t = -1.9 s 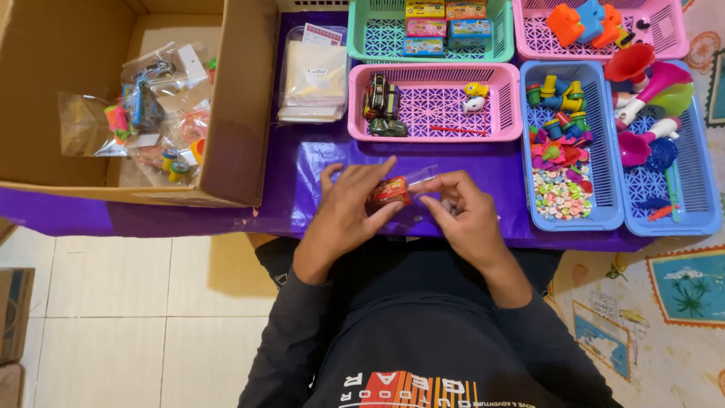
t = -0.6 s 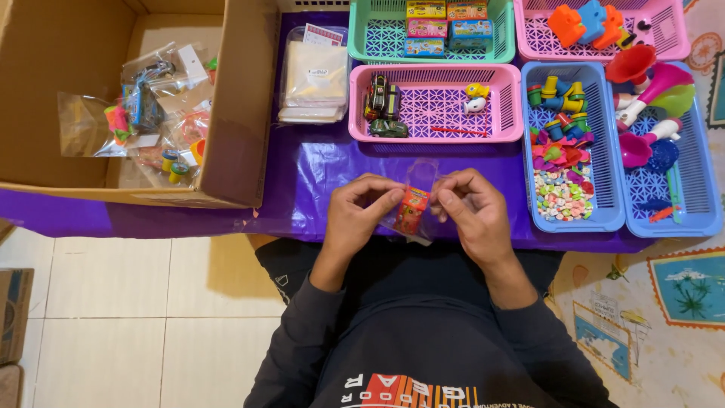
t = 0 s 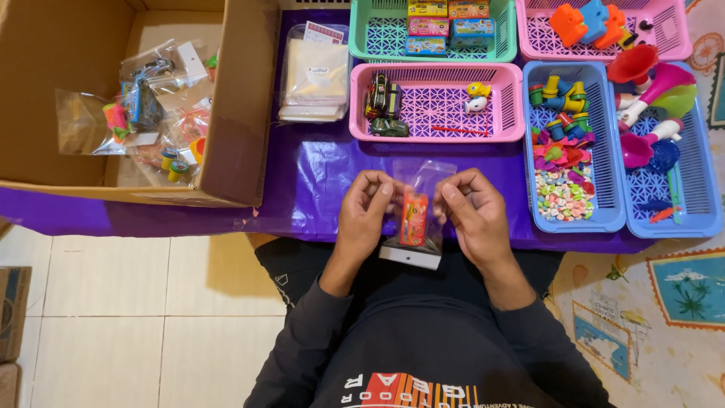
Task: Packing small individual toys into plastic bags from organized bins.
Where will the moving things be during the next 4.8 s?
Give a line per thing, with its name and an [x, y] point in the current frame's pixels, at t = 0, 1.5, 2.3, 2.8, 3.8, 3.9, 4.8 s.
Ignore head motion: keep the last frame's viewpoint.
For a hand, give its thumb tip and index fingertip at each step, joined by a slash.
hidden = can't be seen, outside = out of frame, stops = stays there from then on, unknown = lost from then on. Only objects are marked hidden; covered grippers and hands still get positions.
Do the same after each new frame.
left hand: [389, 183]/[392, 180] [409, 197]/[408, 186] [400, 198]/[402, 193] [396, 194]/[396, 185] [410, 193]/[409, 181] [412, 197]/[409, 182] [412, 201]/[415, 191]
right hand: [448, 186]/[447, 189] [441, 193]/[444, 197] [440, 194]/[444, 198] [438, 189]/[444, 192] [421, 192]/[417, 189] [418, 191]/[413, 186] [429, 186]/[429, 186]

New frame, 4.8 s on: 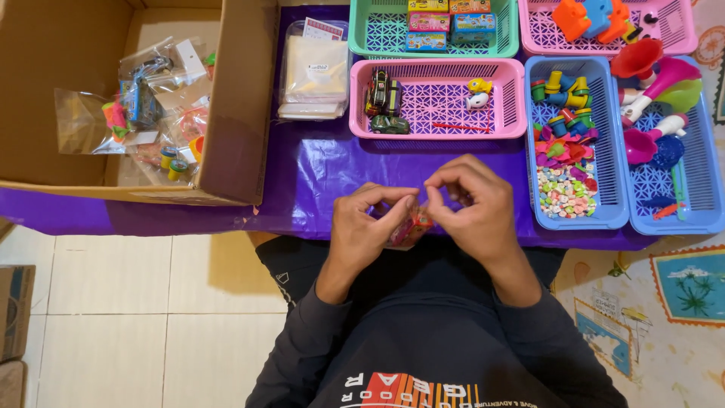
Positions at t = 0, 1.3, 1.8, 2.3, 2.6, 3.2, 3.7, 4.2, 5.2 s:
clear plastic bag with red toy box: [415, 224] [403, 202] [405, 202] [406, 204] [407, 204] [407, 202] [408, 212] [419, 211] [415, 212]
left hand: [411, 199]/[414, 189] [382, 172]/[382, 161] [384, 170]/[384, 161] [387, 170]/[387, 159] [389, 170]/[391, 161] [387, 168]/[389, 159] [394, 172]/[393, 160] [395, 179]/[393, 162] [398, 180]/[395, 168]
right hand: [429, 184]/[429, 184] outside outside outside outside outside [445, 186]/[449, 162] [448, 180]/[448, 165] [442, 180]/[441, 169]

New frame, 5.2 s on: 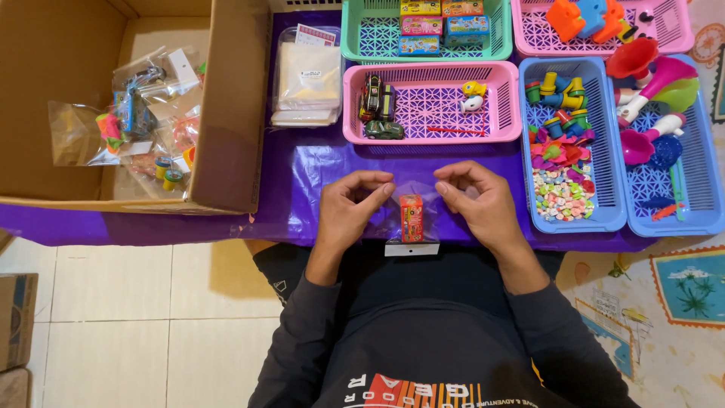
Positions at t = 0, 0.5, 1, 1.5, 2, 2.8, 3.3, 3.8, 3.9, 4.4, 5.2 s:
clear plastic bag with red toy box: [411, 219] [414, 219] [417, 218] [419, 219] [415, 221] [414, 217] [414, 216] [418, 216] [417, 216] [418, 224] [417, 233]
left hand: [393, 187]/[390, 174] [391, 185]/[391, 169] [395, 184]/[399, 170] [391, 188]/[402, 183] [393, 191]/[401, 186] [400, 192]/[402, 183] [404, 190]/[404, 184] [402, 192]/[391, 157] [400, 192]/[391, 159] [406, 200]/[403, 168] [414, 208]/[413, 203]
right hand: [437, 186]/[437, 174] [440, 186]/[438, 173] [443, 183]/[440, 176] [443, 182]/[437, 178] [447, 185]/[437, 185] [435, 187]/[436, 180] [432, 189]/[433, 183] [434, 189]/[435, 179] [434, 188]/[437, 169] [426, 198]/[424, 191] [424, 203]/[422, 202]

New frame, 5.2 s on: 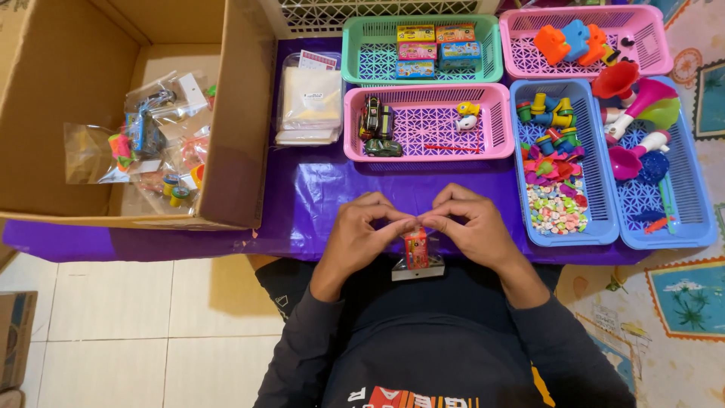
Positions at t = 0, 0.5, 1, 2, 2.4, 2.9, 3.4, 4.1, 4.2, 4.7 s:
left hand: [413, 224]/[413, 219] [410, 226]/[413, 222] [419, 228]/[421, 230] [408, 223]/[412, 226] [416, 224]/[410, 199] [403, 215]/[406, 212] [398, 219]/[401, 218] [393, 219]/[396, 217] [394, 219]/[396, 216] [391, 214]/[396, 206]
right hand: [423, 219]/[421, 219] [436, 220]/[426, 221] [424, 230]/[428, 228] [446, 226]/[425, 220] [434, 222]/[424, 213] [429, 212]/[427, 210] [437, 216]/[425, 215] [424, 221]/[424, 222] [425, 220]/[427, 223] [425, 210]/[421, 213]

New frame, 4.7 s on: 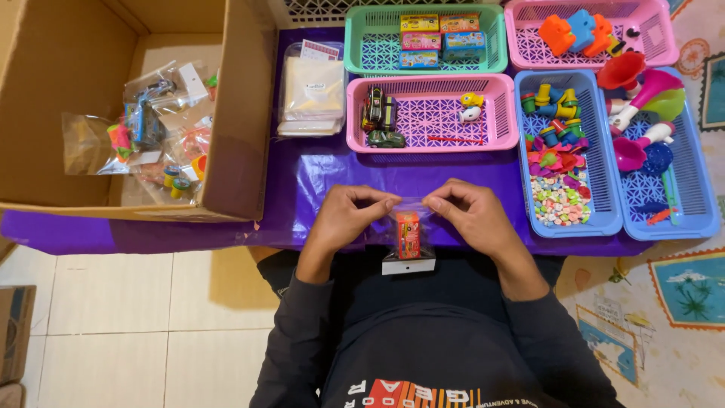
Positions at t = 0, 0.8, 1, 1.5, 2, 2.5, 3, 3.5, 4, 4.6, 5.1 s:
clear plastic bag with red toy box: [408, 236] [403, 237] [395, 238] [392, 241] [397, 237] [414, 217] [425, 197] [415, 204] [385, 211] [318, 107] [195, 60]
left hand: [395, 204]/[399, 196] [390, 204]/[390, 198] [387, 203]/[387, 198] [382, 204]/[385, 200] [381, 203]/[386, 197] [399, 187]/[404, 180] [424, 226]/[422, 185] [412, 235]/[411, 188] [361, 229]/[354, 190] [206, 202]/[179, 196] [210, 193]/[188, 181]
right hand: [428, 200]/[424, 203] [429, 201]/[425, 206] [424, 207]/[419, 210] [421, 211]/[418, 213] [425, 205]/[423, 211] [447, 192]/[443, 200] [471, 185]/[463, 193] [434, 204]/[433, 179] [390, 230]/[386, 202] [304, 131]/[313, 88] [178, 113]/[189, 66]

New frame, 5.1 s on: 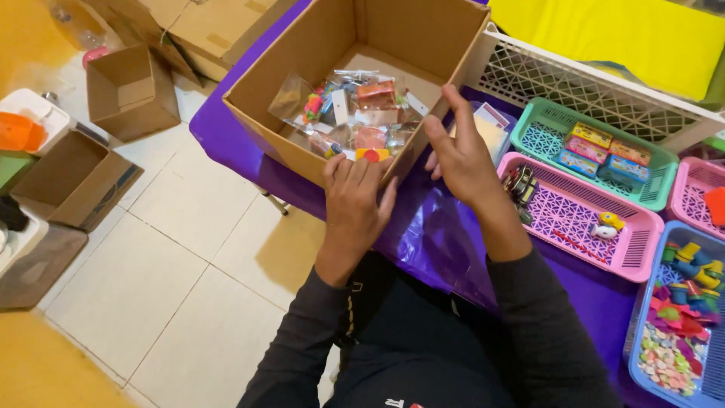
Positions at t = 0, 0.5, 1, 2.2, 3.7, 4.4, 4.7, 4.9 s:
left hand: [396, 179]/[390, 163] [403, 176]/[390, 168] [417, 197]/[398, 179] [449, 186]/[447, 146] [445, 189]/[445, 157] [447, 188]/[456, 157] stops
right hand: [432, 115]/[446, 86] [434, 216]/[421, 197] [498, 240]/[494, 233] [460, 169]/[463, 164] [468, 168]/[469, 166] stops

